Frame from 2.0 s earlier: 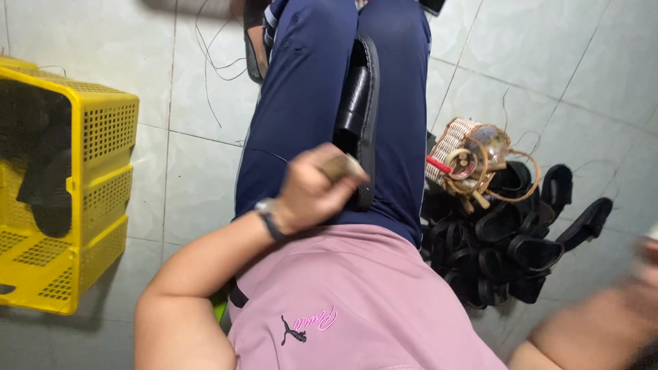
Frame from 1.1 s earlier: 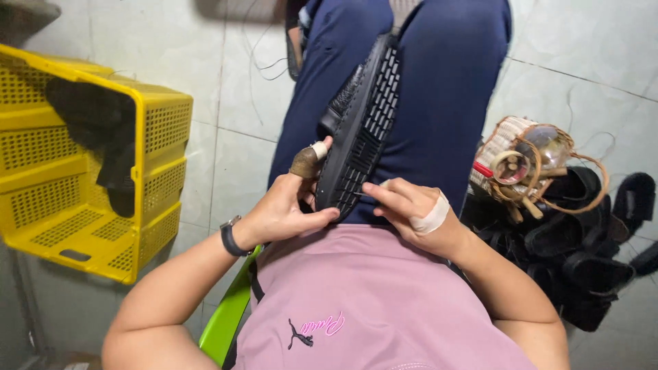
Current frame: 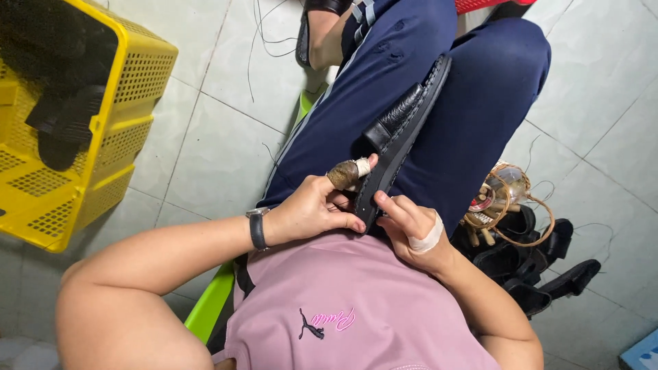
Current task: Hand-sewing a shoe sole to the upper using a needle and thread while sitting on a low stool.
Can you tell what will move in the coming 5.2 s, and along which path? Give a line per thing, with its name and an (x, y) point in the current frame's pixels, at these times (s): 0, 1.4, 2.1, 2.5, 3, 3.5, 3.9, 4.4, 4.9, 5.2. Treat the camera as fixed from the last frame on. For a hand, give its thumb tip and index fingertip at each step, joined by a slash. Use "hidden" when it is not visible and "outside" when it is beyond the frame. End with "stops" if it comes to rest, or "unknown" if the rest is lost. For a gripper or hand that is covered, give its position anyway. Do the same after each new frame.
stitching awl: (388, 213) (402, 223) (399, 222) stops
dark sewing thread: hidden hidden hidden hidden (344, 207) (363, 205) (362, 199) (361, 203) (359, 210) (359, 211)
left hand: (373, 231)/(372, 185) (362, 214)/(368, 194) (355, 196)/(359, 176) (361, 216)/(365, 189) (318, 208)/(309, 202) (359, 204)/(361, 193) (350, 185)/(352, 168) (354, 201)/(355, 178) (359, 219)/(363, 190) (354, 213)/(360, 195)
right hand: (382, 220)/(377, 195) (385, 226)/(395, 206) (385, 226)/(395, 205) (384, 226)/(394, 205) (384, 224)/(394, 202) (382, 223)/(391, 202) (383, 223)/(392, 202) (381, 224)/(391, 203) (383, 224)/(390, 203) (390, 226)/(385, 205)

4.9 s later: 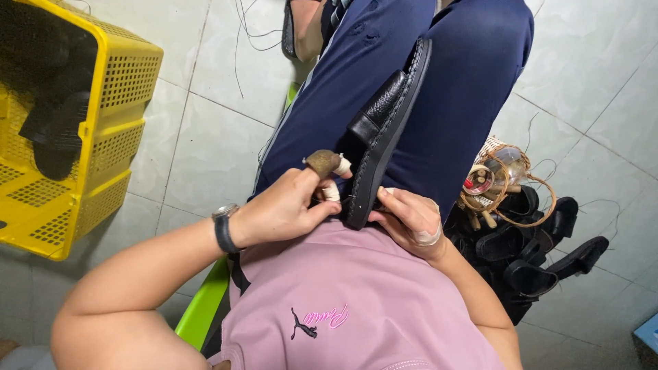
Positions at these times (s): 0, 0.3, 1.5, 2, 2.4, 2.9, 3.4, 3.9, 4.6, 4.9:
black leather sandal: (386, 132) (380, 132) (388, 126) (387, 128) (381, 121) (393, 130) (400, 128) (402, 126) (398, 121) (398, 123)
stitching awl: (381, 208) (383, 208) (426, 231) (407, 214) (442, 223) (485, 234) (445, 240) (448, 259) (455, 201) (530, 225)
dark sewing thread: (343, 198) (343, 200) (392, 209) (383, 205) (438, 205) (418, 216) (405, 214) (403, 229) (410, 190) (425, 185)
left hand: (344, 208)/(346, 178) (338, 202)/(343, 184) (376, 215)/(382, 175) (381, 219)/(393, 166) (358, 200)/(374, 161) (390, 228)/(391, 141) (392, 226)/(396, 145) (395, 224)/(402, 150) (386, 218)/(392, 154) (388, 217)/(396, 149)
right hand: (370, 212)/(375, 190) (378, 213)/(370, 192) (423, 230)/(411, 203) (394, 219)/(401, 186) (589, 257)/(586, 249) (454, 223)/(467, 211) (420, 232)/(417, 226) (416, 252)/(413, 249) (484, 172)/(465, 179) (514, 195)/(501, 194)

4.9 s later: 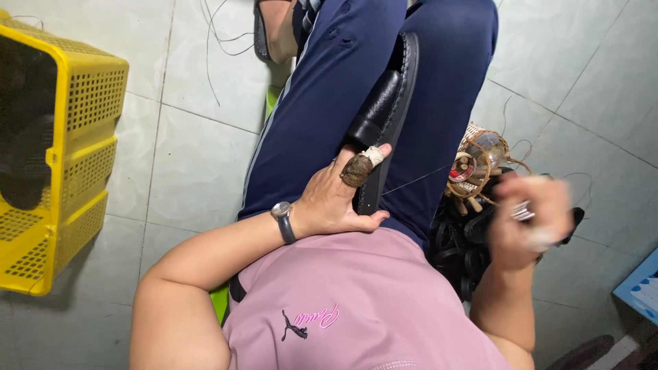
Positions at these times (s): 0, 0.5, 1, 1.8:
stitching awl: (522, 212) (429, 240) (437, 201) (420, 218)
dark sewing thread: (416, 181) (410, 189) (400, 188) (396, 196)
right hand: (504, 184)/(492, 183) (409, 253)/(398, 252) (452, 173)/(441, 186) (400, 205)/(397, 196)

